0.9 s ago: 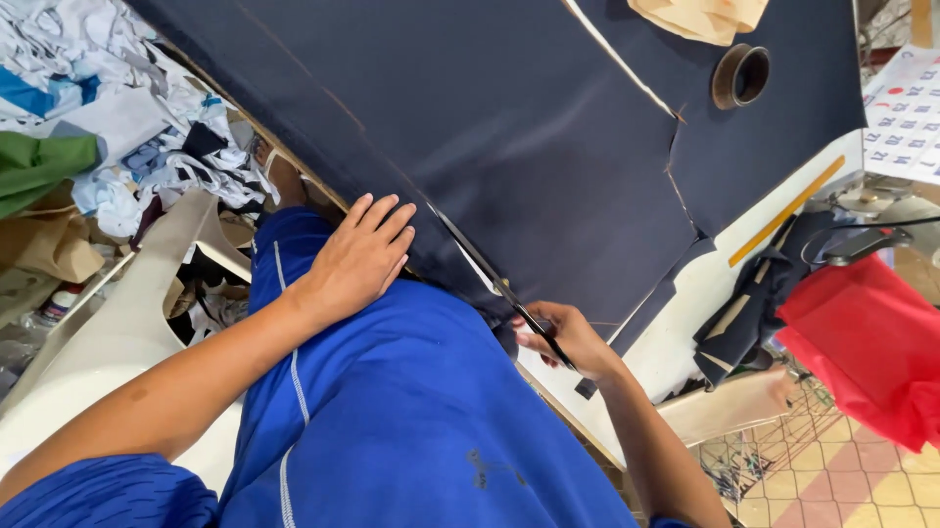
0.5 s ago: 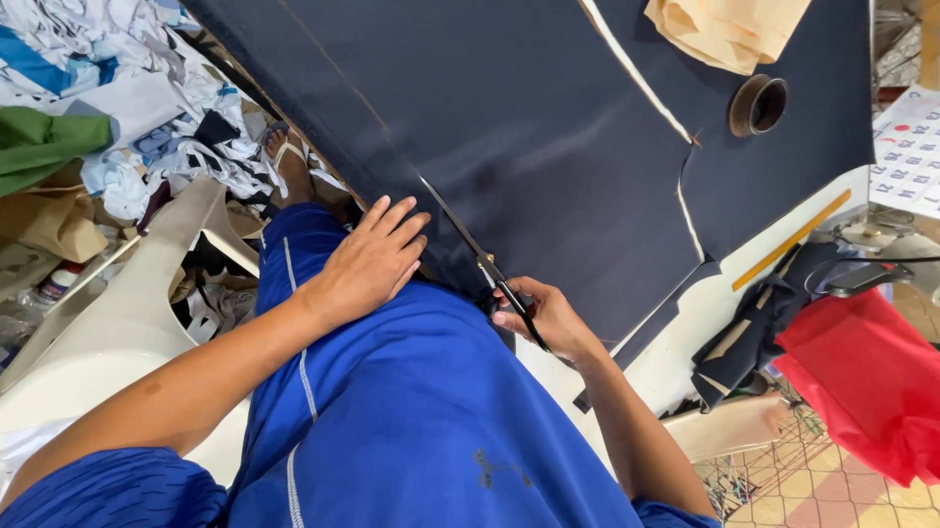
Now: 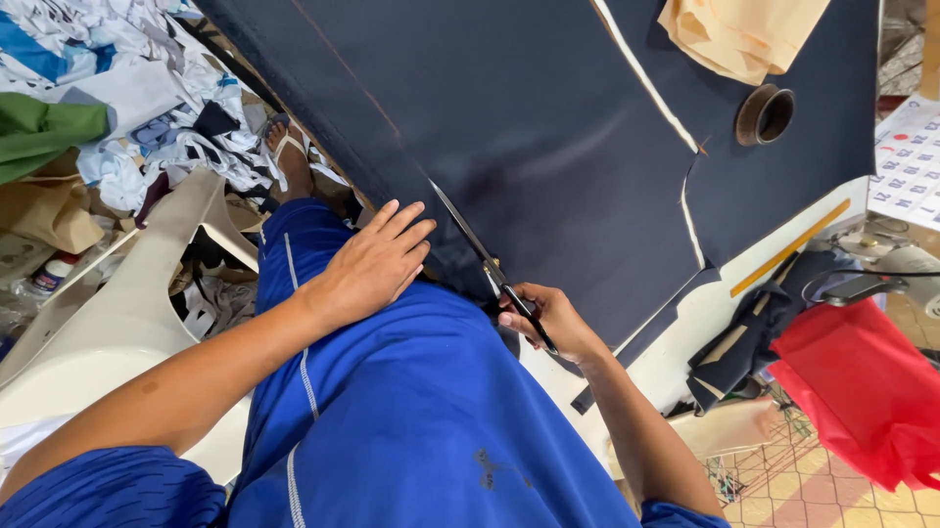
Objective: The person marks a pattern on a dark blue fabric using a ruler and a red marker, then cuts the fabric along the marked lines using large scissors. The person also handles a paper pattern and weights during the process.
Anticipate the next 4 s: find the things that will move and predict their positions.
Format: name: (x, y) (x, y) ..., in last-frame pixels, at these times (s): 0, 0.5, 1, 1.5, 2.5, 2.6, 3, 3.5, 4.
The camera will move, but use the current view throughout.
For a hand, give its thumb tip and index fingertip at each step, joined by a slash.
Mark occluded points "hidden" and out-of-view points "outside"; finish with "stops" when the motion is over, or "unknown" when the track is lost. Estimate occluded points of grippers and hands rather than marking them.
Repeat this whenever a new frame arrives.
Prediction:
large black-handled scissors: (492, 268) (475, 246) (457, 212) (430, 170) (383, 106) (368, 86) (349, 62) (304, 6) outside
left hand: (426, 265)/(426, 246) (428, 260)/(426, 244) (427, 256)/(423, 246) (424, 254)/(419, 247) (350, 170)/(351, 159) (349, 173)/(352, 159) (346, 173)/(348, 163) (344, 176)/(349, 168) (339, 177)/(344, 169)
right hand: (498, 318)/(499, 306) (480, 296)/(483, 283) (462, 267)/(463, 254) (441, 231)/(445, 223) (393, 170)/(401, 164) (379, 157)/(391, 154) (359, 128)/(374, 132) (321, 78)/(338, 90) (313, 66)/(329, 79)

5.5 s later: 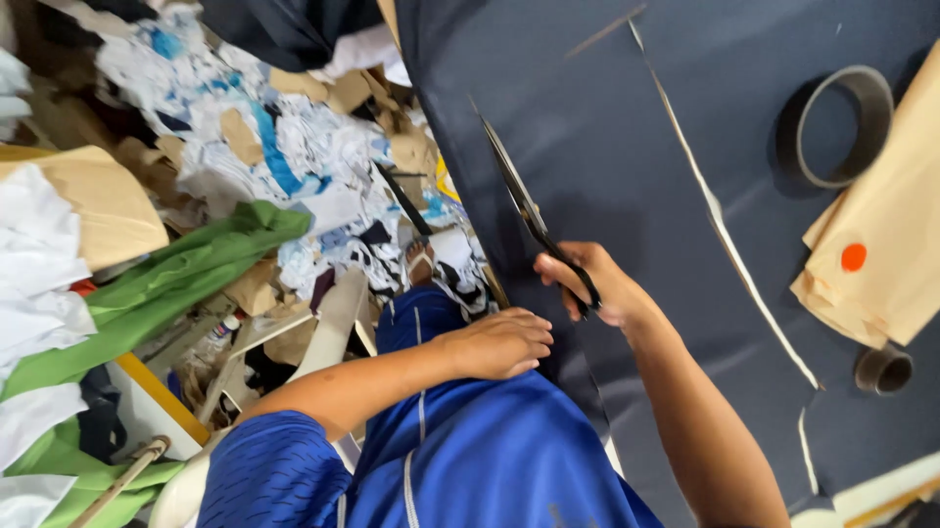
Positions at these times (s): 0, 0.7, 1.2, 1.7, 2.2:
large black-handled scissors: (530, 214) (724, 407) (680, 466) (598, 439) (622, 430)
left hand: (539, 365)/(546, 352) (567, 354)/(554, 343) (564, 383)/(563, 373) (573, 370)/(584, 359) (518, 110)/(543, 66)
right hand: (538, 257)/(546, 280) (666, 417)/(656, 419) (644, 489)/(636, 482) (567, 455)/(586, 462) (591, 472)/(613, 460)

